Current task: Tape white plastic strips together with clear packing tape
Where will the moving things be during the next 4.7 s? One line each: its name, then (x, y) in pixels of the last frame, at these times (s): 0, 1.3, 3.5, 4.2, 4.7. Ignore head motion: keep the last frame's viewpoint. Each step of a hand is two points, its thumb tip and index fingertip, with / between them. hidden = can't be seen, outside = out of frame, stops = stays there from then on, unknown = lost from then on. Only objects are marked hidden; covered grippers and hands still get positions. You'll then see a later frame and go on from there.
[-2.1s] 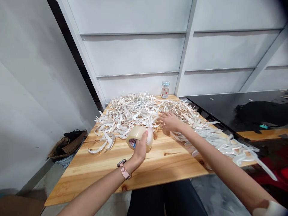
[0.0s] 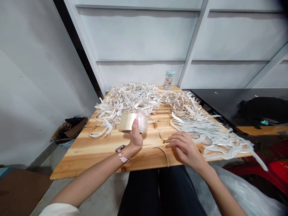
roll of clear packing tape: (133, 122) (134, 124) (161, 143) (145, 123) (162, 143)
small bunch of curved white plastic strips: (164, 146) (159, 138) (164, 173) (164, 159) (168, 169)
left hand: (134, 118)/(138, 114) (138, 122)/(142, 114) (172, 169)/(168, 165) (159, 127)/(158, 122) (174, 167)/(169, 163)
right hand: (175, 145)/(167, 148) (155, 152)/(150, 149) (163, 169)/(159, 174) (166, 166)/(163, 180) (168, 168)/(163, 179)

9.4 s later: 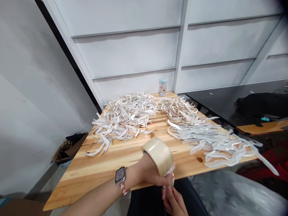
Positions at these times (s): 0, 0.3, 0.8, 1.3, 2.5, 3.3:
left hand: (172, 182)/(166, 176) (172, 183)/(167, 176) (173, 184)/(168, 179) (174, 186)/(170, 177) (179, 193)/(172, 177) (175, 188)/(169, 177)

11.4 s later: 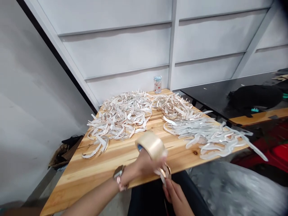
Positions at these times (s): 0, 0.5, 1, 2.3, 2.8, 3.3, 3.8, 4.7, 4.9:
roll of clear packing tape: (151, 146) (143, 138) (142, 139) hidden (144, 144) (150, 154) (147, 146) (140, 141) (139, 140)
small bunch of curved white plastic strips: (165, 173) (161, 168) (165, 166) (166, 166) (165, 172) (165, 151) (157, 134) (158, 179) (157, 172)
left hand: (163, 157)/(162, 156) (151, 133)/(158, 139) (153, 141)/(160, 143) unknown
right hand: (166, 179)/(163, 194) (165, 177)/(166, 195) (168, 176)/(167, 193) (169, 176)/(169, 191) (170, 175)/(176, 192) (160, 141)/(161, 137) (158, 144)/(154, 148) (162, 181)/(158, 193) (162, 180)/(158, 194)

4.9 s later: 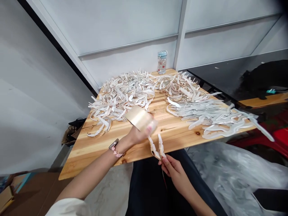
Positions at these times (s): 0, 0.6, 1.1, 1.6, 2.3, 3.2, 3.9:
roll of clear packing tape: (141, 120) (149, 126) (147, 122) (141, 119) (139, 121) (150, 133) (151, 131)
small bunch of curved white plastic strips: (158, 149) (160, 151) (159, 151) (167, 154) (183, 83) hidden hidden
curved white plastic strip: hidden hidden hidden hidden hidden (142, 102) (159, 88)
left hand: (155, 128)/(156, 122) (162, 143)/(161, 140) (160, 131)/(161, 131) (148, 117)/(152, 119) (146, 117)/(150, 118) (157, 152)/(157, 142) (159, 151)/(158, 142)
right hand: (163, 156)/(158, 166) (164, 157)/(159, 166) (163, 159)/(159, 168) (172, 163)/(164, 172) (182, 85)/(184, 84) (149, 108)/(138, 102) (156, 86)/(155, 87)

